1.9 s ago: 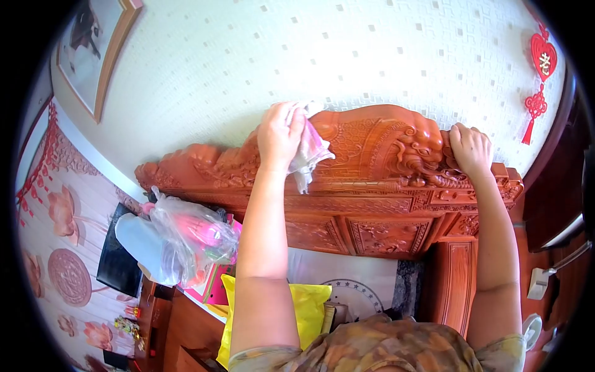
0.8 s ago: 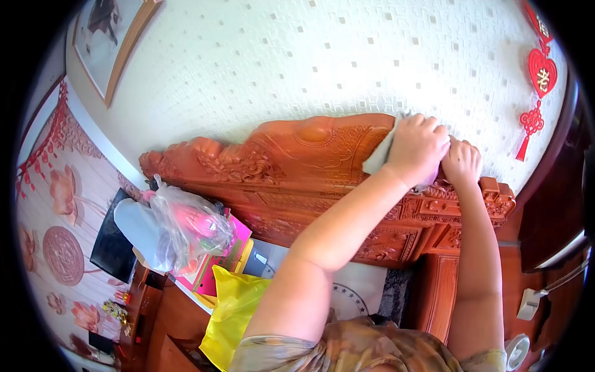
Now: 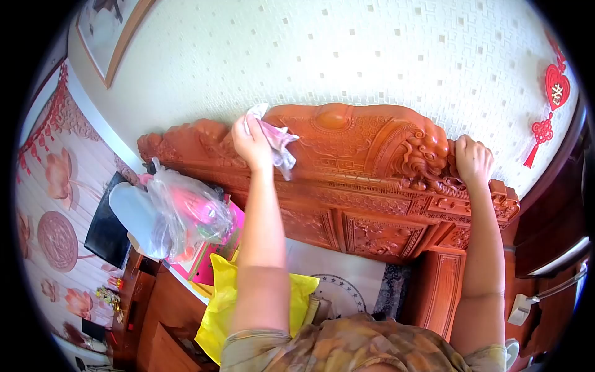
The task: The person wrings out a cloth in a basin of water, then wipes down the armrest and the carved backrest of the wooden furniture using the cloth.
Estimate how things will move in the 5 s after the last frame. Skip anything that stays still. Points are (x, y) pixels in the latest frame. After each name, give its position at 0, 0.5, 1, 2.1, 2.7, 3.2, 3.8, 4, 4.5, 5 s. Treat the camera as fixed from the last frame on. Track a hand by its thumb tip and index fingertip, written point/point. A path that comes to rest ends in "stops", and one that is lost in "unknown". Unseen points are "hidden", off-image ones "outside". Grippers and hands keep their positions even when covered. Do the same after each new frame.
white and pink cloth: (274, 140) (371, 149) (286, 136) (313, 141) (292, 130) (396, 147) (406, 153) (394, 150) (389, 149) (396, 158)
left hand: (251, 117)/(250, 117) (398, 144)/(390, 138) (273, 117)/(262, 112) (325, 126)/(320, 117) (283, 112)/(275, 106) (390, 124)/(388, 113) (406, 125)/(402, 112) (396, 129)/(393, 116) (400, 135)/(399, 126) (410, 163)/(418, 163)
right hand: (465, 139)/(464, 150) (464, 141)/(464, 150) (465, 141)/(465, 150) (464, 140)/(464, 151) (466, 139)/(465, 151) (463, 154)/(460, 161) (466, 149)/(462, 161) (462, 150)/(459, 157) (466, 141)/(462, 153) (466, 144)/(464, 153)

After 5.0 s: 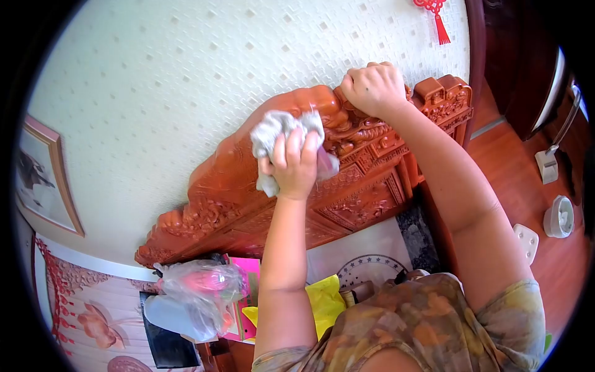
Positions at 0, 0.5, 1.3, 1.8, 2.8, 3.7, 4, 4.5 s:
white and pink cloth: (292, 149) (297, 147) (329, 155) (329, 162) (253, 233) (269, 181) (230, 200) (295, 176)
left hand: (310, 142)/(314, 137) (322, 142)/(323, 134) (339, 144)/(336, 136) (349, 161)/(351, 153) (233, 259)/(235, 235) (300, 170)/(267, 157) (245, 176)/(215, 180) (308, 161)/(294, 151)

